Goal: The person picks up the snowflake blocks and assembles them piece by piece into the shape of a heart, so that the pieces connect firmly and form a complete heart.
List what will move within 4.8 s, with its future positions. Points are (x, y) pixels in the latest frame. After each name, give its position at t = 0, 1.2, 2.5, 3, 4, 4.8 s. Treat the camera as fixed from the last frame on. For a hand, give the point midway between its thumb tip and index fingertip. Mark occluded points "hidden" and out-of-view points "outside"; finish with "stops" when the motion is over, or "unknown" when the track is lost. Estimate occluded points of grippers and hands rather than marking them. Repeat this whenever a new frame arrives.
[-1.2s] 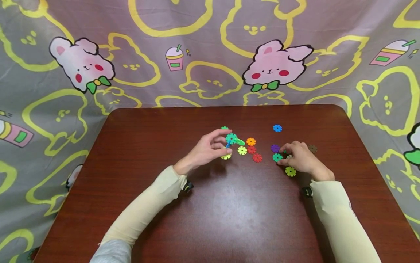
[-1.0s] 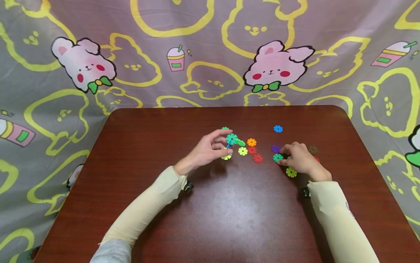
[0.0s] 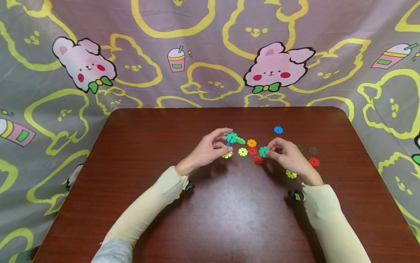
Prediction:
teal snowflake block: (264, 152) (249, 146) (248, 145) (248, 145) (248, 145) (245, 143)
right hand: (267, 152) (252, 146) (250, 144) (249, 143) (271, 135) (277, 149)

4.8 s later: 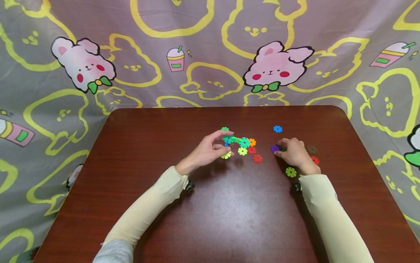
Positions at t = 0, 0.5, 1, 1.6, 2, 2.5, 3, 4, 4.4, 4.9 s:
purple snowflake block: (275, 148) (275, 150) (268, 147) (253, 146) (249, 146) (248, 145) (249, 145) (245, 146) stops
right hand: (277, 149) (276, 150) (269, 147) (254, 148) (251, 148) (250, 147) (249, 147) (244, 148) stops

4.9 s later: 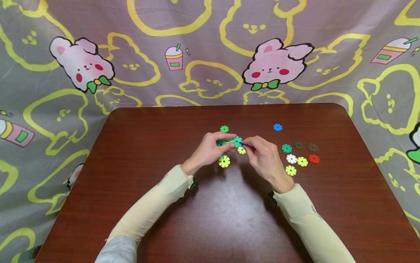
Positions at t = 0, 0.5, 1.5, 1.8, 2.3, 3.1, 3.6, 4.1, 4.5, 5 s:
teal snowflake block: (237, 142) (235, 140) (226, 137) stops
purple snowflake block: (244, 145) (243, 142) (234, 140) stops
white snowflake block: (291, 159) (291, 159) (291, 159) (290, 158) (290, 158) (274, 145) (249, 143) (245, 142) stops
left hand: (237, 142) (234, 140) (225, 136) (225, 135) (225, 133) (227, 132) (228, 134) stops
right hand: (243, 146) (242, 145) (292, 154) (293, 158) (290, 160) (276, 145) (251, 140) (247, 139) stops

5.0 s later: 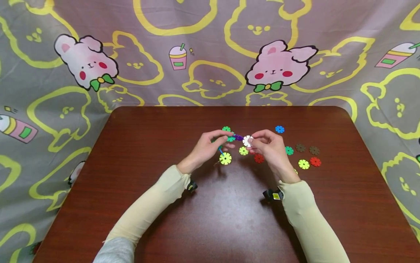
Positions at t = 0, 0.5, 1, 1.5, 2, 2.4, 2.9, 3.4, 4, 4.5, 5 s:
purple snowflake block: (239, 138) (238, 138) (237, 138) (236, 138) (237, 137) (236, 139) (231, 136) stops
white snowflake block: (247, 141) (247, 140) (245, 140) (243, 140) (244, 139) (243, 140) (239, 138) stops
yellow snowflake block: (243, 151) (243, 151) (243, 151) (243, 151) (243, 151) (243, 151) (243, 151) (243, 151) (243, 153) (245, 144) (247, 141)
right hand: (249, 139) (248, 137) (246, 137) (245, 137) (246, 136) (246, 136) (248, 143) (244, 153) (245, 154) (246, 145) (248, 141)

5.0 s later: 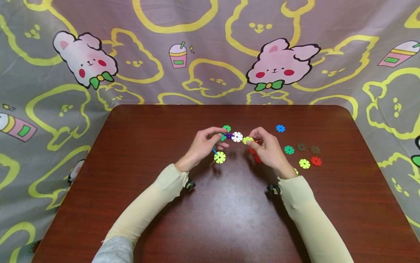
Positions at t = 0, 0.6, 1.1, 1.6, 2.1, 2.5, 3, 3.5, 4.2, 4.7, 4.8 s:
snowflake block chain: (221, 142) (221, 142) (221, 143) (220, 144) (220, 144) (220, 144) (219, 145) (211, 144) (207, 142) stops
purple snowflake block: (229, 136) (228, 136) (229, 136) (228, 138) (228, 138) (228, 139) (227, 138) (217, 138) (213, 135) stops
white snowflake block: (237, 137) (236, 136) (237, 137) (236, 139) (236, 140) (235, 140) (234, 140) (225, 139) (220, 137) stops
yellow snowflake block: (248, 140) (248, 139) (248, 139) (247, 140) (246, 140) (245, 140) (243, 139) (233, 139) (229, 136) stops
left hand: (225, 133) (224, 134) (226, 136) (227, 138) (228, 139) (227, 138) (227, 140) (217, 138) (213, 136) stops
right hand: (249, 140) (249, 139) (248, 139) (246, 141) (245, 141) (244, 141) (243, 141) (243, 134) (233, 133) (230, 133) (229, 134)

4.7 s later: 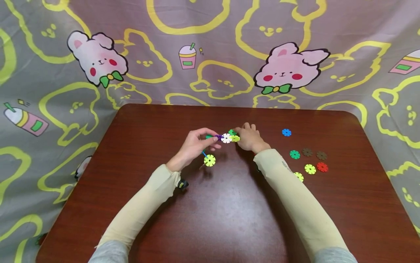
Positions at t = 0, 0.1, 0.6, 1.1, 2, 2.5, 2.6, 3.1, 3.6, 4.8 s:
green snowflake block: (232, 132) (233, 134) (238, 144) (241, 142) (246, 135) (245, 136) (246, 135) (245, 137) stops
right hand: (235, 134) (235, 136) (240, 145) (242, 143) (245, 134) stops

